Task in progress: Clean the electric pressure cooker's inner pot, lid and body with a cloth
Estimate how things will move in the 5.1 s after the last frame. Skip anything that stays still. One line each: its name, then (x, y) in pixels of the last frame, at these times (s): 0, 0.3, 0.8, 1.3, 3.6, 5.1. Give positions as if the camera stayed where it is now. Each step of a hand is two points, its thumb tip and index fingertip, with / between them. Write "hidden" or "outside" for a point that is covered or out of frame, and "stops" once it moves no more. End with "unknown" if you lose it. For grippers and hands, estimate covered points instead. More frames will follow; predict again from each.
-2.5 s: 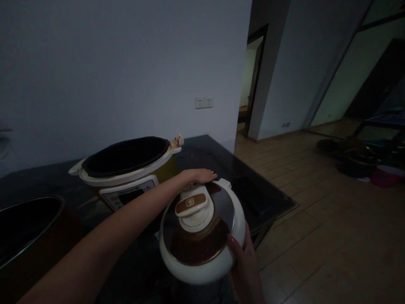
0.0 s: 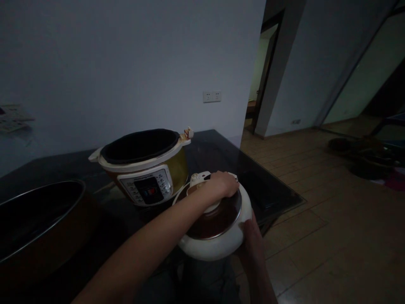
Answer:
white and brown pressure cooker lid: (213, 215) (210, 215) (210, 215) (212, 219) (213, 223) (211, 225)
black cleaning cloth: (232, 189) (231, 187) (217, 223) (152, 222) (208, 183) (206, 203)
left hand: (237, 187)/(230, 183) (249, 206)/(241, 185) (231, 254)/(236, 220) (164, 223)/(167, 209) (213, 176)/(219, 188) (206, 223)/(222, 193)
right hand: (246, 217)/(244, 202) (260, 214)/(244, 202) (249, 217)/(241, 208) (239, 215)/(242, 205) (241, 218)/(241, 208) (237, 218)/(236, 209)

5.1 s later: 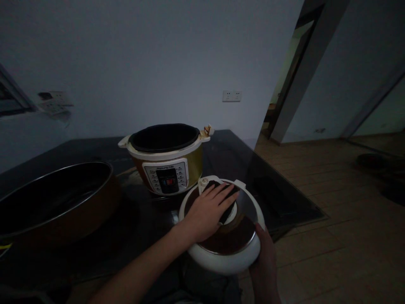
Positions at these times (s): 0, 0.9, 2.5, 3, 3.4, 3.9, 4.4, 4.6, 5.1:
black cleaning cloth: (221, 201) (204, 197) hidden hidden (213, 176) (202, 192) (211, 184) (213, 179) (210, 176)
left hand: (219, 220)/(240, 194) (207, 198)/(210, 186) unknown
right hand: (252, 222)/(250, 212) (255, 223)/(254, 213) (258, 229)/(253, 218) (260, 232)/(256, 219) (260, 232)/(256, 221) (260, 233)/(257, 229) (260, 232)/(255, 225) stops

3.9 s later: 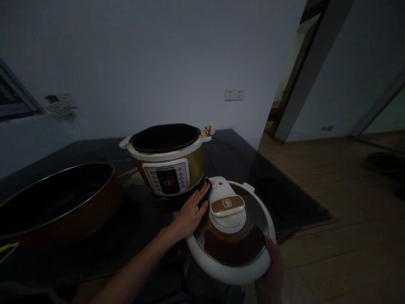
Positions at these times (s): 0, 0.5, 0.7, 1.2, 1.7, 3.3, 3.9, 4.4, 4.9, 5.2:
white and brown pressure cooker lid: (230, 230) (230, 229) (230, 229) (230, 229) (231, 230) (232, 229) (232, 230) (231, 228) (230, 224) (232, 220)
black cleaning cloth: (202, 193) (212, 185) (214, 180) (211, 176) (211, 188) hidden (184, 219) (183, 242) (174, 260) (172, 260)
left hand: (209, 201)/(209, 185) (215, 189)/(219, 182) (215, 178)/(221, 177) (219, 175)/(218, 174) (215, 194)/(223, 186) unknown
right hand: (262, 235)/(260, 231) (262, 235)/(257, 227) (262, 235)/(258, 228) (263, 235)/(258, 227) (263, 234)/(257, 228) (263, 233)/(257, 224) (264, 232)/(256, 225) (263, 230)/(256, 220) (263, 226)/(258, 216) (264, 216)/(263, 203)

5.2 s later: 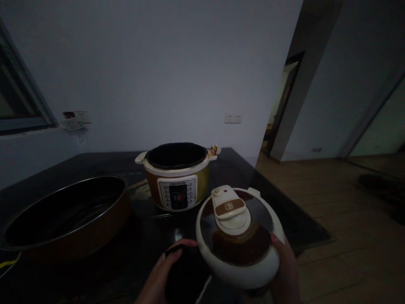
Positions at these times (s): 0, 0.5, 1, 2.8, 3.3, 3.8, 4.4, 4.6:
white and brown pressure cooker lid: (239, 236) (259, 232) (264, 218) (254, 214) (252, 209) (251, 202) (250, 197) (250, 196)
black cleaning cloth: (187, 274) (217, 240) (233, 245) hidden (223, 271) (206, 269) (202, 268) (201, 267)
left hand: (184, 244)/(193, 244) (229, 219)/(225, 204) (235, 221)/(230, 204) unknown
right hand: (269, 231)/(266, 220) (280, 224)/(287, 210) (263, 217)/(272, 192) (227, 225)/(215, 200) (226, 228)/(215, 198) (225, 213)/(217, 194) (225, 213)/(217, 190) (219, 214)/(215, 191)

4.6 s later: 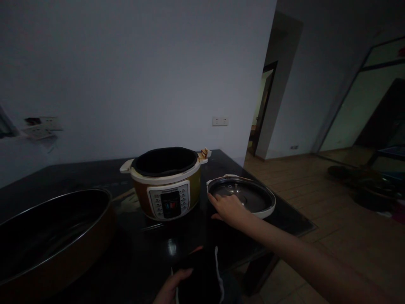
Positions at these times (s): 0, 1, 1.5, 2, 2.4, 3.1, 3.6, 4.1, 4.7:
black cleaning cloth: (199, 275) (195, 274) (184, 256) (186, 269) (188, 259) (204, 199) (189, 166) (176, 167) (174, 169)
left hand: (194, 265)/(196, 250) (185, 262)/(193, 248) (174, 246)/(182, 230) (180, 247)/(189, 232) (176, 253)/(182, 243) (136, 194)/(142, 190) (142, 176)/(146, 169) (143, 180)/(144, 168) (155, 184)/(150, 173)
right hand: (214, 217)/(208, 194) (215, 210)/(208, 194) (191, 257)/(190, 221) (191, 267)/(188, 249) (192, 240)/(189, 236) (213, 191)/(206, 190) (182, 166)/(181, 160) (165, 168)/(170, 176) (164, 180)/(180, 180)

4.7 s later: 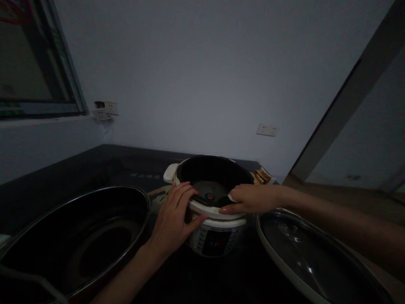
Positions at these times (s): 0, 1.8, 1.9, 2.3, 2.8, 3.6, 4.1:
black cleaning cloth: (231, 198) (213, 214) (199, 206) (219, 210) (184, 189) (229, 207) (215, 171)
left hand: (203, 212)/(199, 194) (185, 222)/(183, 195) (185, 222)/(183, 196) (185, 223)/(183, 197) (186, 222)/(172, 192) (187, 223)/(176, 192) (186, 222)/(178, 194)
right hand: (218, 212)/(238, 218) (199, 218)/(198, 228) (187, 210)/(185, 217) (208, 218)/(205, 219) (177, 185)/(170, 199) (219, 216)/(223, 212) (224, 182)/(216, 186)

